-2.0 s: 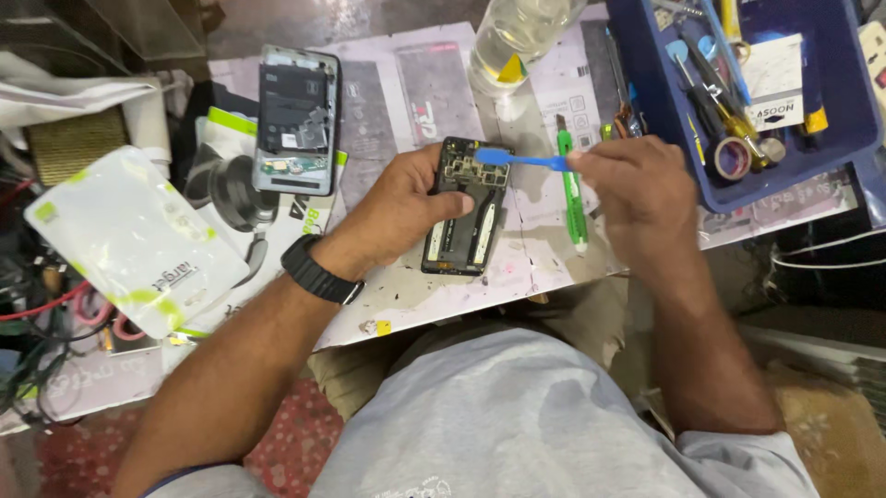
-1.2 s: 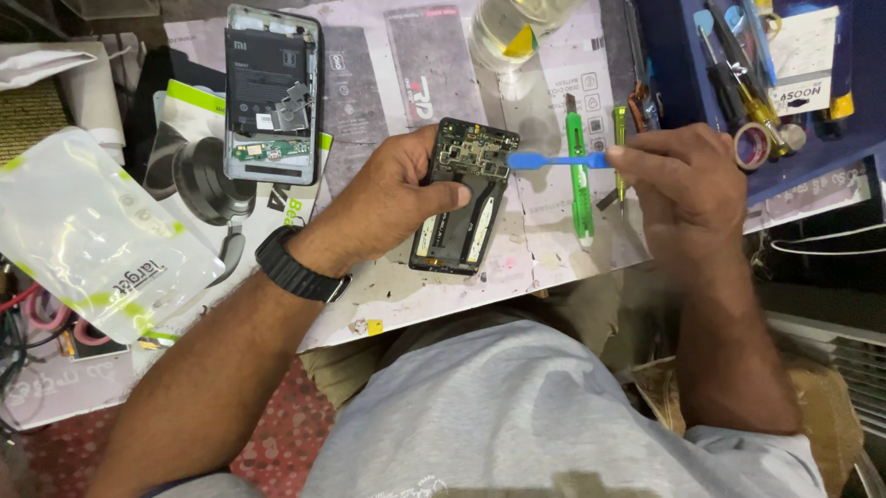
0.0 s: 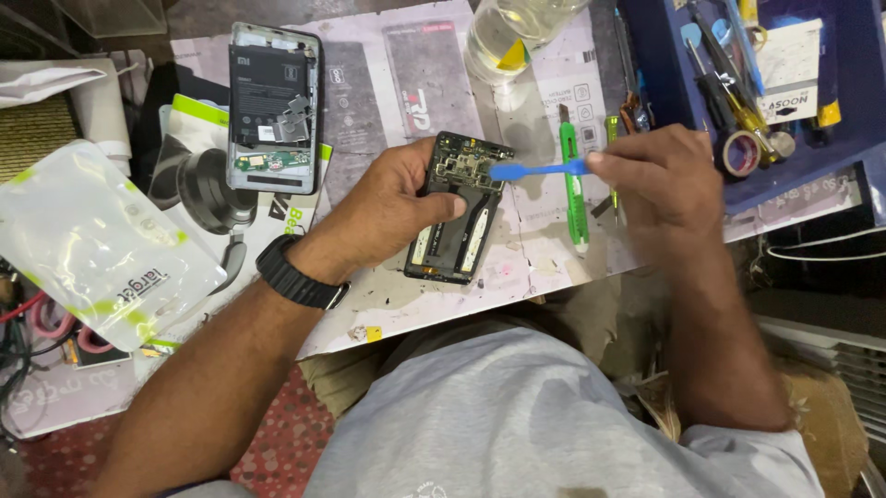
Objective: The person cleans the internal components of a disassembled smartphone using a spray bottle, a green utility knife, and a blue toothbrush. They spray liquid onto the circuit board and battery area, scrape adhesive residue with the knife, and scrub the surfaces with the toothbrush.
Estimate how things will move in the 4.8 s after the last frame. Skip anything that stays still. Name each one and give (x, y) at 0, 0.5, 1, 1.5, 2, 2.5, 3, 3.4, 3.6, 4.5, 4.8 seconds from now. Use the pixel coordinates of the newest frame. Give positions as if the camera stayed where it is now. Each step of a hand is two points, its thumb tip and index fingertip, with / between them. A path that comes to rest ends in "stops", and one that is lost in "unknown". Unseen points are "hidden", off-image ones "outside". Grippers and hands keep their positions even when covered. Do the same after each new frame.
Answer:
blue toothbrush: (580, 166) (587, 152) (556, 144) (554, 151) (540, 152) (574, 131) (524, 131) (516, 155) (536, 164) (542, 182) (533, 155)
right hand: (612, 161)/(602, 155) (602, 160)/(592, 153) (572, 152)/(560, 145) (590, 146)/(567, 147) (570, 148)/(554, 146) (586, 139)/(569, 135) (579, 116)/(542, 123) (558, 155)/(526, 156) (557, 171)/(536, 166) (579, 193)/(557, 177) (565, 169)/(542, 164)

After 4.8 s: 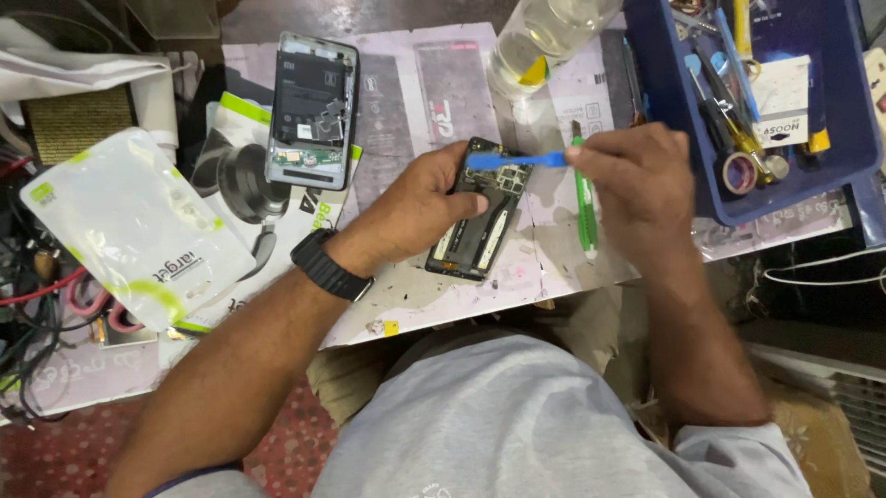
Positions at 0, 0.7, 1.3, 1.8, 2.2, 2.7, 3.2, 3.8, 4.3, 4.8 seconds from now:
blue toothbrush: (558, 159) (539, 145) (556, 142) (603, 163) (573, 147) (607, 155) (585, 184) (583, 186) (580, 164) (575, 154)
right hand: (586, 174)/(567, 166) (574, 152)/(558, 137) (586, 160)/(581, 141) (615, 173)/(614, 153) (601, 162)/(593, 143) (634, 168)/(622, 156) (623, 180)/(611, 172) (623, 183)/(608, 176) (616, 167)/(596, 162) (593, 168)/(579, 158)

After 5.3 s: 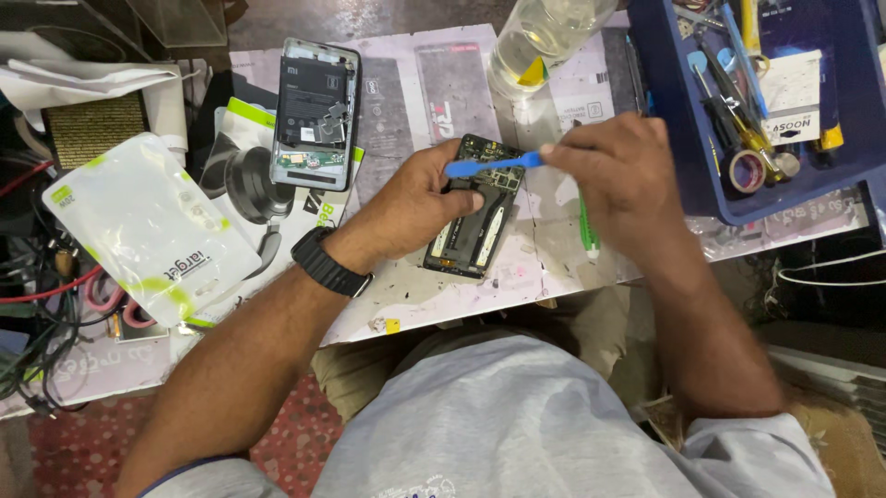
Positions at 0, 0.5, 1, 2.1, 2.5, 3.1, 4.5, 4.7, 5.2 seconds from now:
blue toothbrush: (533, 159) (531, 169) (552, 145) (557, 142) (585, 131) (558, 140) (583, 174) (544, 171) (577, 187)
right hand: (579, 159)/(553, 155) (585, 165)/(556, 161) (579, 149)/(560, 151) (588, 155)/(564, 144) (598, 142)/(583, 132) (590, 157)/(572, 141) (596, 177)/(585, 164) (583, 182)/(567, 172) (611, 189)/(598, 178)

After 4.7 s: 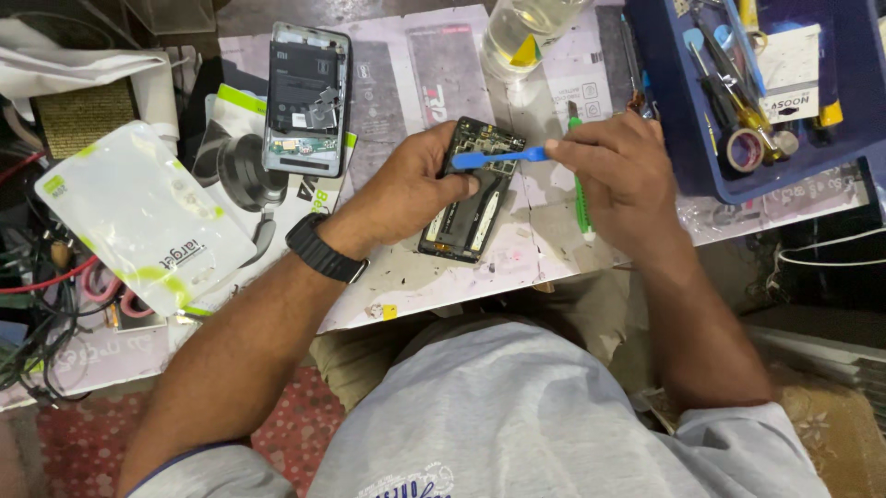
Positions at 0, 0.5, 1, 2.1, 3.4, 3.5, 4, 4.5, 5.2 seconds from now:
blue toothbrush: (537, 154) (572, 168) (551, 137) (552, 183) (560, 175) (546, 175) (544, 175) (543, 175) (607, 174)
right hand: (578, 163)/(560, 153) (606, 169)/(593, 158) (587, 151)/(573, 138) (582, 206)/(571, 180) (587, 191)/(572, 171) (585, 192)/(570, 172) (585, 193)/(571, 176) (586, 192)/(570, 172) (628, 188)/(615, 172)

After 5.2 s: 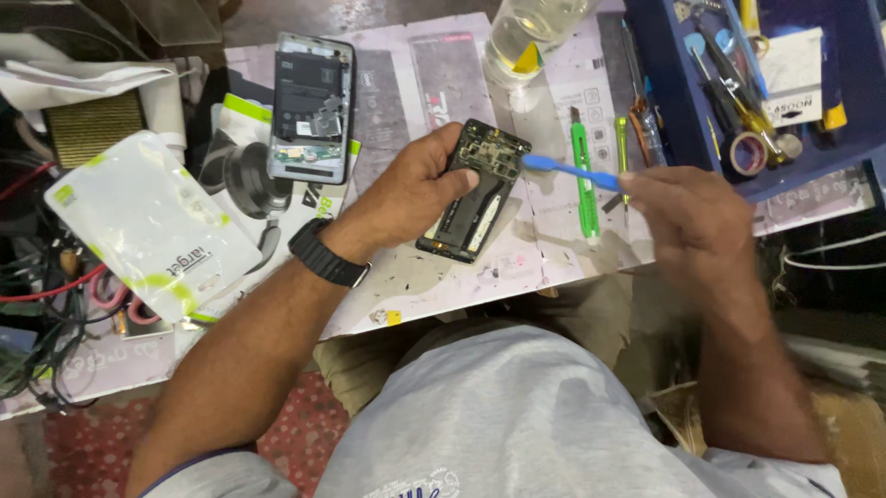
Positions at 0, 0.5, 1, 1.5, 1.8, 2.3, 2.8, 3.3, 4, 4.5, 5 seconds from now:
black phone chassis with exposed circuit board: (472, 191) (473, 182) (468, 176) (457, 153) (483, 144) (495, 210) (483, 190) (479, 195) stops
blue toothbrush: (608, 181) (605, 193) (550, 262) (543, 180) (594, 136) (536, 94) (551, 149) (516, 140) (490, 152) (549, 195) (557, 196)
left hand: (473, 180)/(488, 162) (469, 169)/(482, 146) (468, 160)/(481, 129) (456, 150)/(453, 107) (458, 133)/(466, 101) (496, 207)/(519, 194) (483, 176)/(491, 152) (481, 170)/(484, 156) (476, 152)/(491, 166) (478, 149)/(478, 165) (482, 149)/(481, 165)
right hand: (628, 196)/(615, 180) (626, 209)/(617, 204) (587, 254)/(573, 252) (513, 236)/(518, 203) (540, 197)/(549, 169) (543, 166)/(522, 133) (521, 173)/(534, 149) (499, 160)/(507, 140) (497, 170)/(498, 151) (573, 229)/(575, 195) (575, 230)/(574, 199)

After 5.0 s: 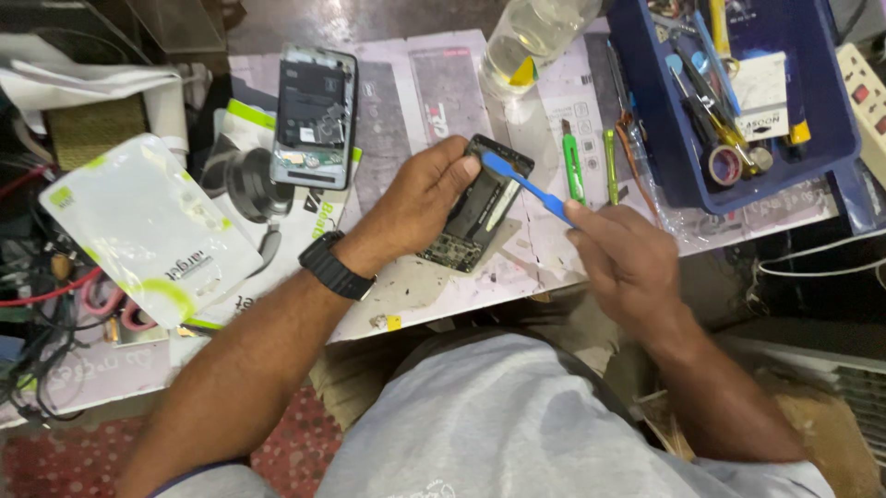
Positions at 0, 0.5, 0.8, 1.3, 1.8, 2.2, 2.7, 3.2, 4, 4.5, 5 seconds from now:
black phone chassis with exposed circuit board: (475, 205) (481, 203) (485, 198) (486, 195) (496, 205) (511, 225) (478, 227) (485, 235) (492, 230) stops
blue toothbrush: (552, 203) (563, 203) (559, 204) (558, 204) (575, 215) (607, 227) (573, 172) stops
left hand: (480, 160)/(478, 176) (479, 160)/(476, 174) (481, 160)/(476, 173) (483, 159)/(475, 172) (489, 164)/(479, 175) (504, 178)/(500, 185) (493, 171)/(477, 178) (489, 199)/(466, 195) (495, 187)/(470, 184) (503, 194)/(476, 190) (479, 194)/(467, 184)
right hand: (570, 236)/(569, 206) (576, 235)/(576, 205) (582, 233)/(582, 202) (583, 240)/(583, 210) (605, 244)/(608, 215) (622, 257)/(625, 229) (587, 204)/(591, 180) (666, 225)/(721, 175) (541, 199)/(553, 169) (517, 200)/(523, 181) (675, 213)/(694, 203)

